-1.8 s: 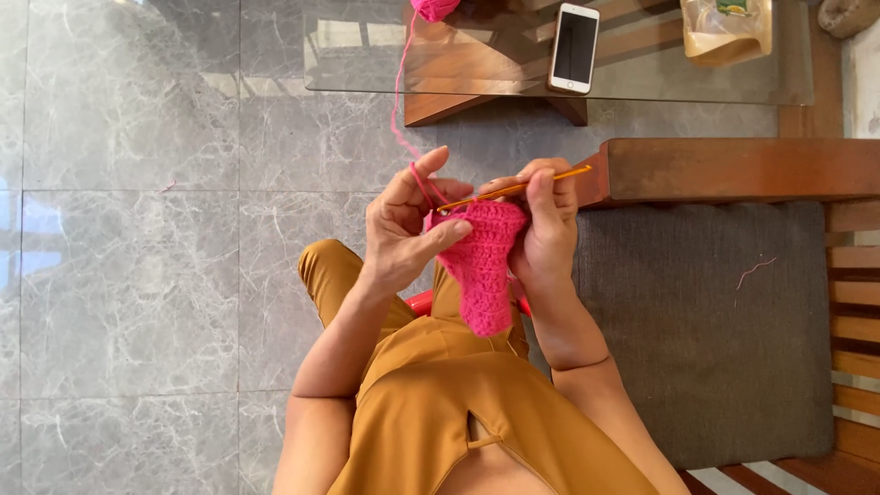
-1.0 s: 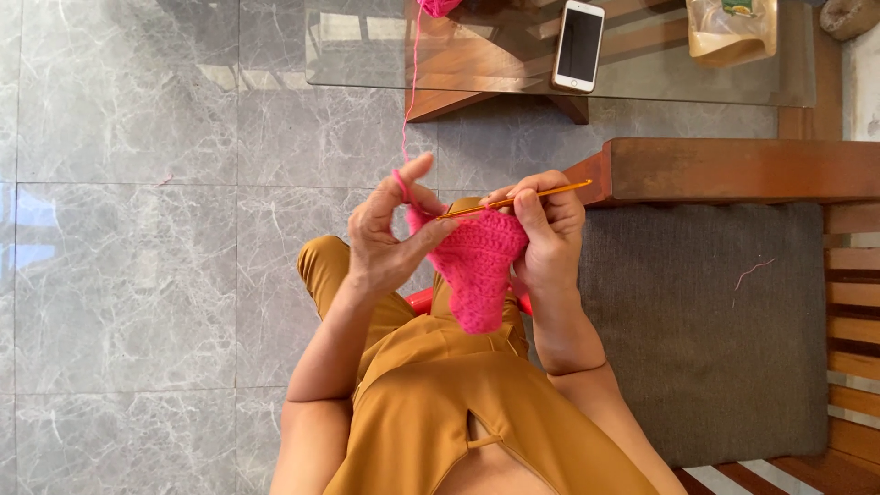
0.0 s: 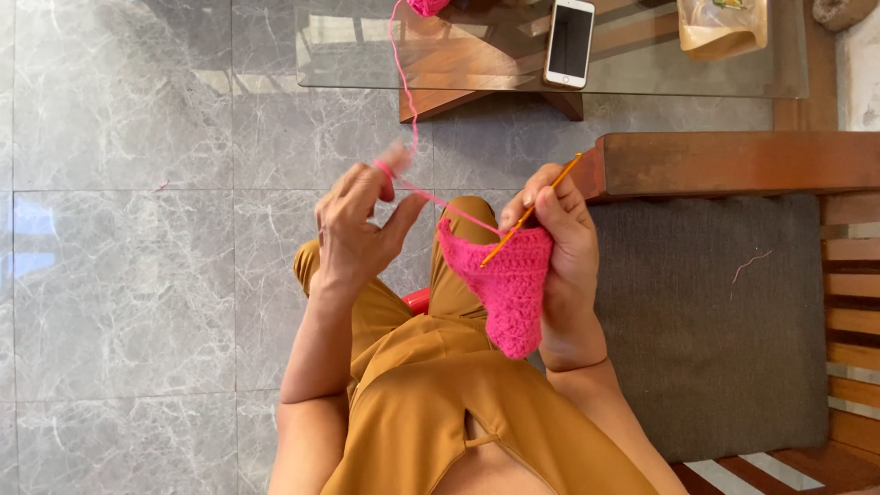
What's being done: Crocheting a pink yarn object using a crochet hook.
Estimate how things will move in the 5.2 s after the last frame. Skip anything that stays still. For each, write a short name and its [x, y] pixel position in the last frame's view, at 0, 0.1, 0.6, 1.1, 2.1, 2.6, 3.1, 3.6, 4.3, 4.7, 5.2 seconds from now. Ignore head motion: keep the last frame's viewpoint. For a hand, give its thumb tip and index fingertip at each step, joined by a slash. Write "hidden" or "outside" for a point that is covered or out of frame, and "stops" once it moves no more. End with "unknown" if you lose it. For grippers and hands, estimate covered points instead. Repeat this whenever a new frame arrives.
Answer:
pink crochet piece with working yarn: [506, 283] [509, 281] [479, 273] [462, 282] [461, 258] [449, 296] [423, 383] [428, 353] [415, 324] [415, 347] [406, 356]
orange crochet hook: [531, 210] [538, 207] [537, 246] [516, 203] [547, 257] [468, 314] [527, 378] [487, 319] [443, 279] [469, 284] [495, 279]
left hand: [426, 193]/[405, 163] [429, 227]/[399, 232] [484, 253]/[388, 164] [476, 252]/[433, 154] [456, 253]/[444, 188] [456, 304]/[427, 220] [459, 358]/[452, 294] [451, 323]/[427, 296] [417, 267]/[302, 239] [429, 303]/[358, 216] [427, 319]/[371, 221]
right hand: [542, 186]/[537, 203] [550, 184]/[546, 197] [539, 233]/[541, 225] [545, 194]/[529, 193] [533, 265]/[527, 258] [466, 327]/[471, 334] [515, 385]/[514, 371] [490, 316]/[498, 307] [435, 283]/[440, 286] [482, 289]/[479, 277] [506, 274]/[504, 270]

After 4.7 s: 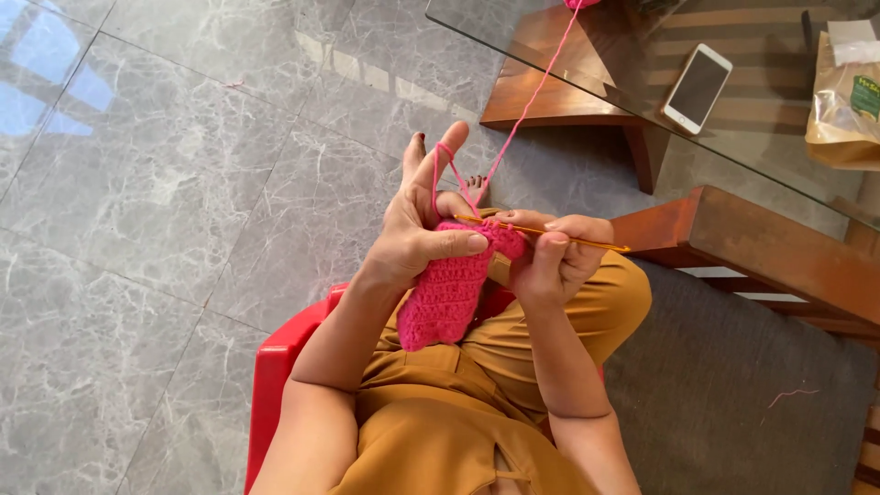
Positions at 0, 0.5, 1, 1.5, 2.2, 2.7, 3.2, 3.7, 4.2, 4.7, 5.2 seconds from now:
orange crochet hook: [543, 234] [571, 241] [560, 221] [503, 227] [510, 239] [545, 237] [577, 251] [586, 240] [576, 234] [539, 236] [553, 225]
left hand: [485, 243]/[447, 127] [478, 257]/[463, 131] [488, 235]/[470, 148] [496, 220]/[482, 195] [500, 250]/[461, 145] [486, 247]/[459, 141] [482, 244]/[482, 164] [478, 238]/[494, 166] [481, 230]/[472, 161] [490, 227]/[478, 154] [474, 234]/[473, 187]
right hand: [559, 240]/[553, 235] [591, 236]/[583, 238] [579, 218]/[573, 216] [490, 235]/[502, 232] [507, 262]/[515, 250] [567, 249]/[561, 240] [599, 258]/[594, 248] [609, 241]/[598, 231] [612, 239]/[599, 230] [554, 247]/[549, 234] [590, 228]/[574, 223]

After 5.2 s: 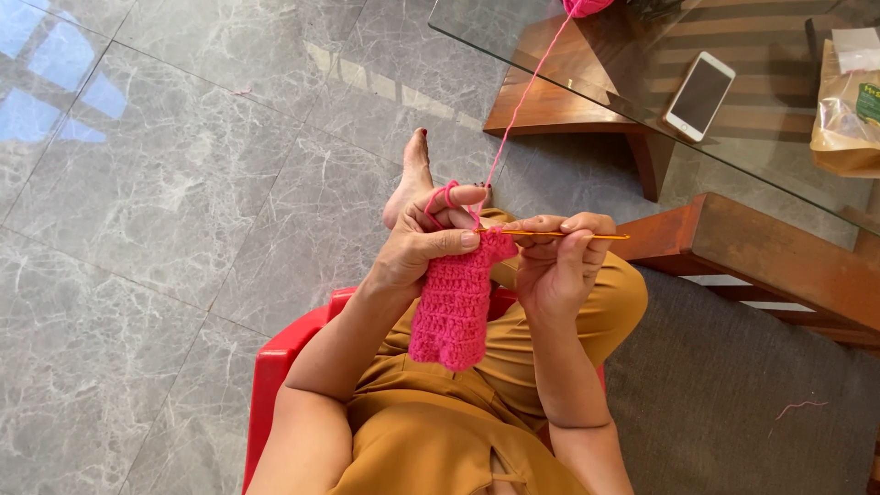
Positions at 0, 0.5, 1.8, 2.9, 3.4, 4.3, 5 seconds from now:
pink crochet piece with working yarn: [455, 297] [455, 299] [459, 299] [457, 300] [449, 316] [476, 305] [462, 302]
orange crochet hook: [553, 234] [570, 250] [542, 257] [576, 288] [576, 263] [541, 244] [551, 267]
left hand: [473, 243]/[473, 195] [479, 252]/[475, 224] [494, 260]/[459, 150] [476, 256]/[508, 195] [479, 286]/[513, 240] [506, 246]/[477, 165] [503, 269]/[488, 173]
right hand: [590, 237]/[574, 232] [599, 254]/[586, 245] [551, 265]/[553, 261] [574, 286]/[581, 281] [584, 258]/[576, 252] [548, 250]/[553, 244] [555, 277]/[551, 269]

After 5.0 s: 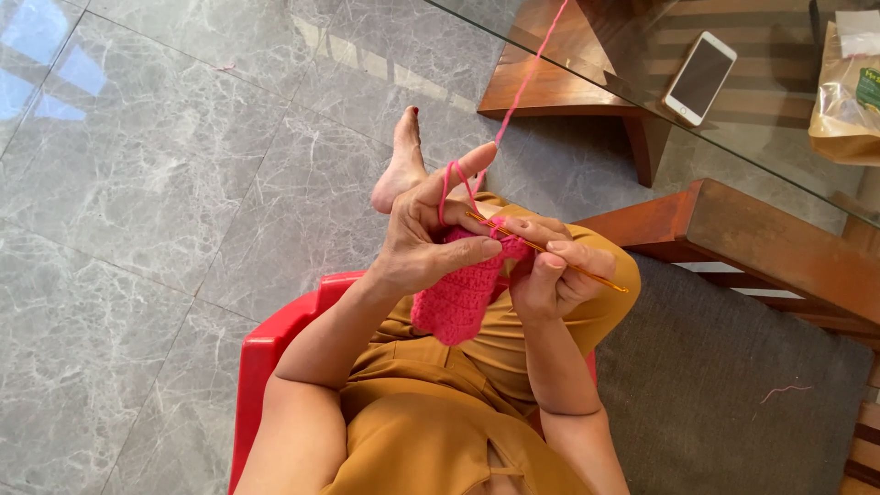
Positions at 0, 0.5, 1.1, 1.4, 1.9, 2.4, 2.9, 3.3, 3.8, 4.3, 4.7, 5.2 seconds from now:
pink crochet piece with working yarn: [457, 289] [456, 289] [453, 296] [480, 287] [455, 299] [437, 305] [427, 309] [422, 320] [425, 290] [475, 274] [548, 284] [607, 322]
orange crochet hook: [549, 253] [566, 267] [585, 272] [590, 281] [587, 297] [604, 269] [586, 269] [580, 273] [588, 233] [528, 210] [578, 211] [654, 263]
left hand: [499, 255]/[484, 155] [496, 234]/[490, 143] [485, 265]/[504, 223] [501, 258]/[506, 204] [486, 261]/[507, 212] [486, 280]/[516, 213] [472, 269]/[511, 216] [464, 268]/[518, 231] [476, 262]/[503, 233] [516, 219]/[505, 154] [428, 195]/[413, 206] [505, 262]/[543, 157]
right hand: [552, 264]/[548, 255] [572, 274]/[577, 263] [597, 279]/[593, 268] [600, 300]/[603, 283] [585, 312]/[597, 294] [599, 276]/[604, 262] [578, 276]/[580, 260] [564, 279]/[570, 265] [579, 235]/[584, 233] [540, 210]/[535, 206] [594, 194]/[587, 204] [671, 249]/[656, 254]

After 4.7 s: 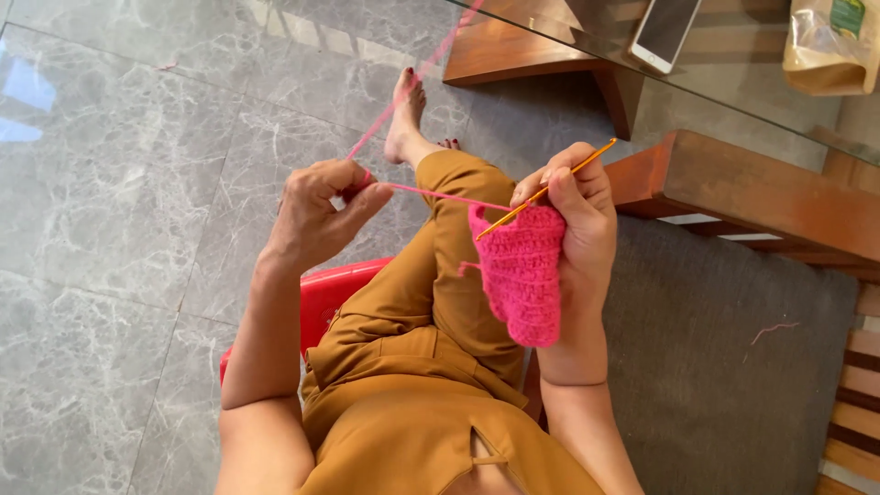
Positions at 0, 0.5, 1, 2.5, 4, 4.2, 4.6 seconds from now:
pink crochet piece with working yarn: [521, 271] [583, 307] [576, 293] [497, 292] [476, 300] [466, 305] [470, 314]
orange crochet hook: [545, 190] [627, 239] [620, 220] [621, 225] [592, 298] [635, 308] [616, 250]
left hand: [386, 189]/[373, 202] [470, 256]/[500, 135] [502, 217]/[486, 143] [529, 263]/[538, 209] [521, 270]/[523, 198] [514, 266]/[528, 236] [521, 285]/[532, 261]
right hand: [558, 170]/[553, 180] [644, 223]/[629, 229] [634, 202]/[625, 211] [652, 221]/[633, 218] [594, 320]/[600, 299] [638, 311]/[632, 305] [638, 243]/[630, 242]

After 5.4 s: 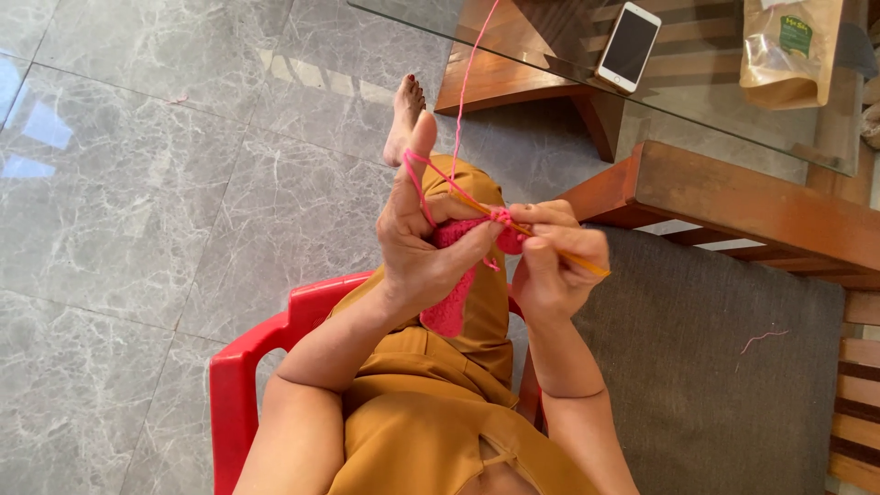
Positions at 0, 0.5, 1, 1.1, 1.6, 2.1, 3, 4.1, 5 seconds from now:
pink crochet piece with working yarn: [457, 272] [439, 289] [434, 296] [434, 298] [455, 273] [450, 290] [442, 287] [454, 289] [491, 284]
orange crochet hook: [528, 231] [546, 255] [586, 262] [586, 259] [555, 233] [507, 245] [576, 282] [585, 298] [559, 272]
left hand: [493, 214]/[415, 139] [487, 243]/[451, 119] [479, 251]/[483, 141] [471, 261]/[501, 157] [504, 236]/[469, 140] [500, 240]/[466, 132] [486, 239]/[475, 154] [503, 247]/[499, 176] [519, 264]/[489, 151]
right hand: [533, 237]/[542, 238] [555, 266]/[558, 257] [592, 259]/[594, 258] [594, 255]/[593, 253] [574, 238]/[571, 230] [503, 261]/[514, 258] [583, 293]/[594, 284] [593, 320]/[593, 300] [553, 301]/[558, 277]

